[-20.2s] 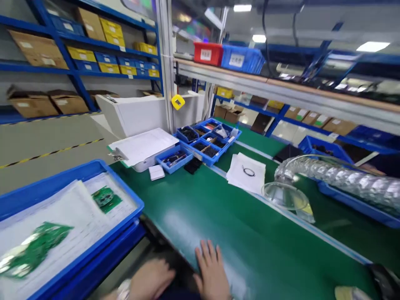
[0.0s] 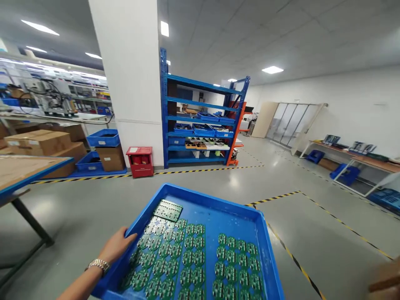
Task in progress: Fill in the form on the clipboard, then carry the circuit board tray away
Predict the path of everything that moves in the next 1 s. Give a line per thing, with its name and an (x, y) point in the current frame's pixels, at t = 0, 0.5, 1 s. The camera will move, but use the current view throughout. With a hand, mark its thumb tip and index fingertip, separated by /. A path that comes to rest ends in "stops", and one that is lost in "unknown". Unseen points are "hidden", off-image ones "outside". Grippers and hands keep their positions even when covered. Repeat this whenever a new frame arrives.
blue tray with rows of green circuit boards: (197, 254) (237, 196) (258, 174)
left hand: (137, 231)/(131, 234) (203, 178)/(198, 181) (234, 158)/(228, 160)

